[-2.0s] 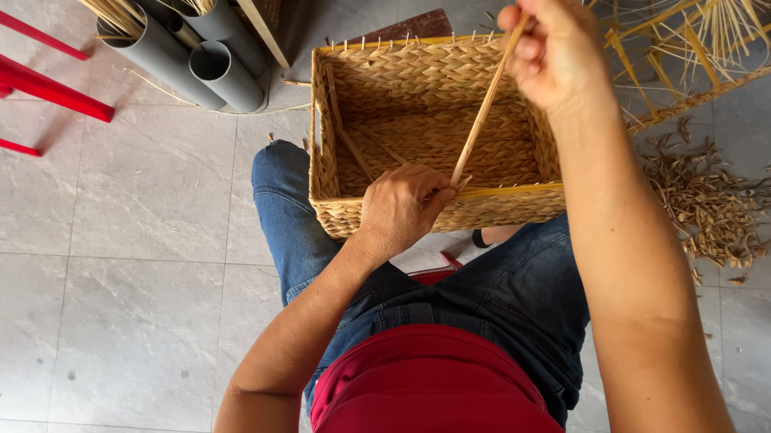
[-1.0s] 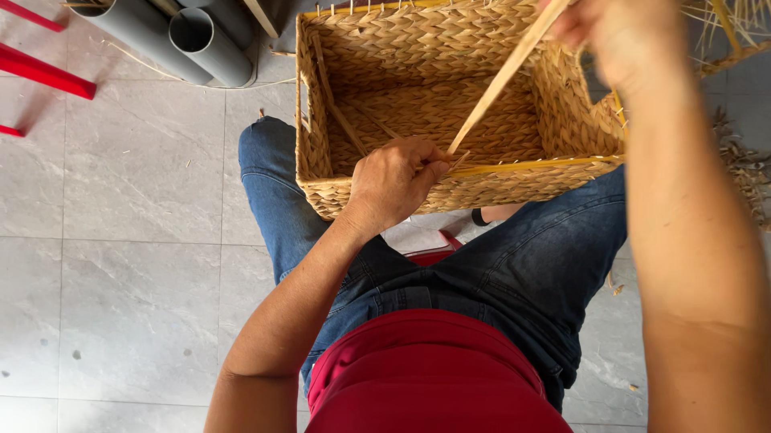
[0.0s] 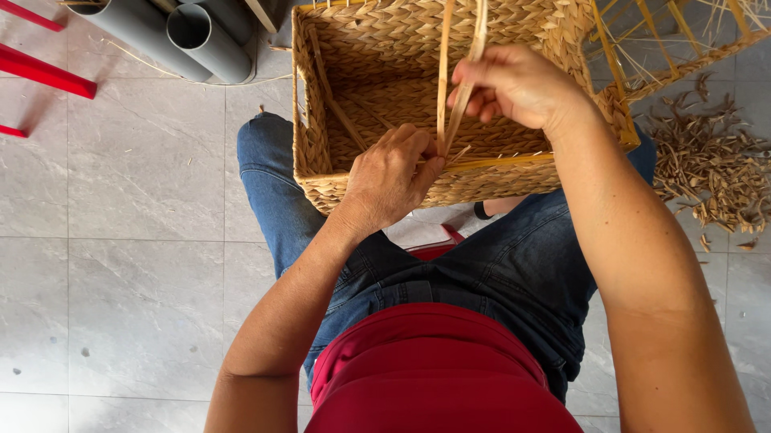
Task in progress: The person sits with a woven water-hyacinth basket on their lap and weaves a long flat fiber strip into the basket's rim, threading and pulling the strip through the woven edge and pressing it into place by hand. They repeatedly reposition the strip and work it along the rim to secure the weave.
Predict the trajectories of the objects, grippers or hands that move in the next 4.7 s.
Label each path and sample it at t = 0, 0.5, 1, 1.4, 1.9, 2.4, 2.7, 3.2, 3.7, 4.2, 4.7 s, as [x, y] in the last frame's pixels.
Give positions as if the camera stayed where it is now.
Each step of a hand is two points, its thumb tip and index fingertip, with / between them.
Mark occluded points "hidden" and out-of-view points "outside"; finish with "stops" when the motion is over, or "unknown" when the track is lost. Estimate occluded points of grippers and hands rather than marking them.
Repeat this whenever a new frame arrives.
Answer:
long flat fiber strip: [446, 42] [486, 66] [475, 66] [502, 71] [465, 64] [460, 66] [459, 66] [436, 63] [445, 102] [458, 313] [527, 263]
left hand: [440, 161]/[429, 155] [439, 177]/[432, 157] [441, 177]/[429, 160] [442, 178]/[427, 160] [445, 172]/[432, 158] [444, 170]/[432, 158] [445, 171]/[433, 158] [442, 161]/[429, 156] stops
right hand: [457, 60]/[450, 79] [460, 67]/[455, 73] [458, 70]/[452, 81] [453, 81]/[453, 80] [444, 116]/[439, 114] [441, 135]/[434, 123] [441, 136]/[432, 122] [439, 136]/[431, 142] [442, 184]/[445, 179] [484, 243]/[463, 213] [574, 305]/[554, 283]

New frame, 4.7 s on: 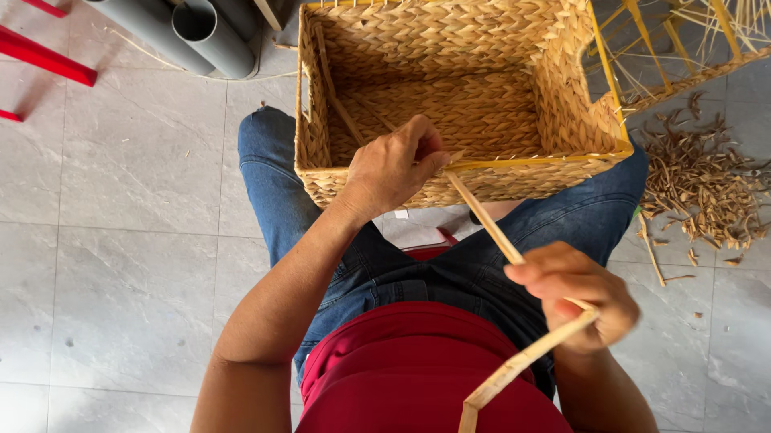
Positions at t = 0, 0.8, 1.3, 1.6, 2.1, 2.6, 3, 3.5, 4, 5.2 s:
long flat fiber strip: [520, 265] [490, 44] [467, 46] [507, 58] [493, 68] [488, 64] [462, 54] [460, 56] [458, 55] [466, 204]
left hand: [444, 159]/[430, 152] [444, 172]/[452, 161] [450, 155]/[445, 155] [446, 156]/[450, 158] [450, 181]/[445, 165] [446, 179]/[435, 156] [445, 167]/[439, 163] [446, 174]/[438, 160] [444, 172]/[437, 156] [446, 152]/[432, 160]

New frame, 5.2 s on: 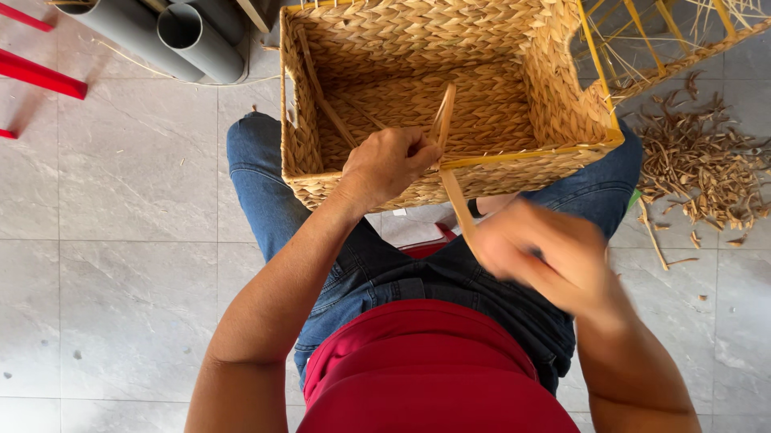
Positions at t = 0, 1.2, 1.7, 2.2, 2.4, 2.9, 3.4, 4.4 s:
long flat fiber strip: [458, 202] [535, 132] [490, 49] [486, 48] [476, 48] [473, 52] [463, 53] [453, 47]
left hand: [437, 150]/[424, 157] [440, 177]/[439, 163] [444, 171]/[434, 162] [450, 157]/[438, 152] [449, 158]/[438, 152] [441, 175]/[433, 161] [437, 178]/[431, 159] [443, 172]/[430, 160]
right hand: [494, 262]/[497, 252] [674, 121]/[616, 124] unknown

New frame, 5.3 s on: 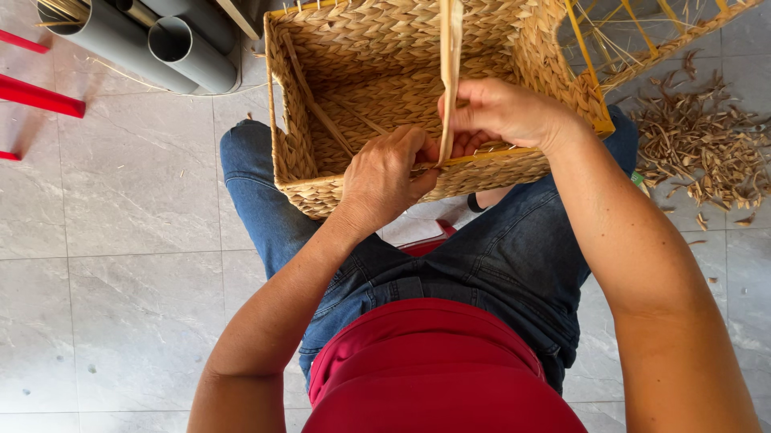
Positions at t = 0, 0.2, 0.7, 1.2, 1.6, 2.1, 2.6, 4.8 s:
long flat fiber strip: [451, 54] [462, 56] [451, 55] [446, 56] [449, 62] [436, 103] [428, 106] [550, 65]
left hand: [433, 176]/[424, 159] [435, 174]/[426, 158] [435, 171]/[421, 156] [435, 169]/[419, 154] [441, 164]/[429, 155] [440, 151]/[429, 156] [439, 149]/[424, 156] [438, 170]/[434, 158]
right hand: [437, 114]/[429, 117] [436, 125]/[433, 121] [436, 143]/[426, 127] [432, 153]/[417, 135] [431, 154]/[418, 154] [462, 173]/[470, 165] [445, 180]/[460, 178] outside

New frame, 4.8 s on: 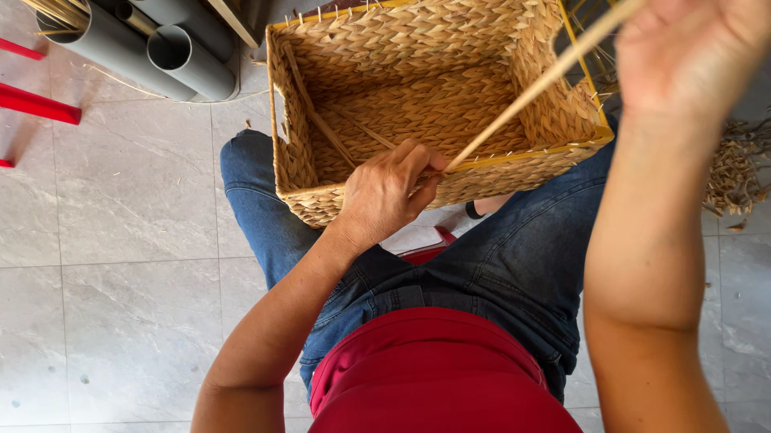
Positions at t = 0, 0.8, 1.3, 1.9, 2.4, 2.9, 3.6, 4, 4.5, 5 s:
long flat fiber strip: [548, 78] [581, 238] [471, 61] [480, 72] [461, 85] [442, 127] [575, 299] [595, 196] [525, 69] [519, 70]
left hand: [439, 179]/[434, 168] [443, 168]/[436, 164] [445, 159]/[434, 162] [446, 160]/[436, 155] [445, 161]/[434, 154] [444, 160]/[428, 165] [446, 157]/[428, 165] [442, 162]/[433, 158] [455, 168]/[448, 162] [455, 163]/[446, 162]
right hand: outside [753, 309]/[738, 305] unknown

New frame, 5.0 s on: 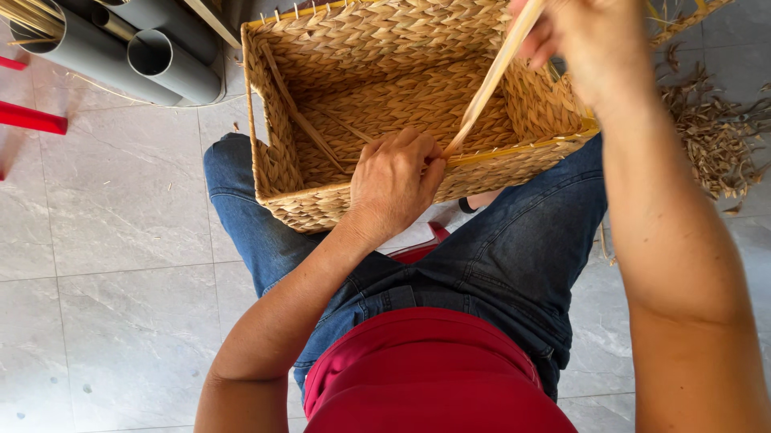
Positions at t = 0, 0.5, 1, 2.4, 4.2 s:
long flat fiber strip: [501, 63] [488, 70] [474, 75] [420, 311] [444, 50]
left hand: [441, 160]/[432, 160] [443, 176]/[433, 164] [442, 178]/[431, 162] [440, 156]/[426, 161] [444, 152]/[433, 153]
right hand: outside/[512, 14] outside/[499, 24] [470, 15]/[461, 46] [428, 213]/[426, 202] unknown

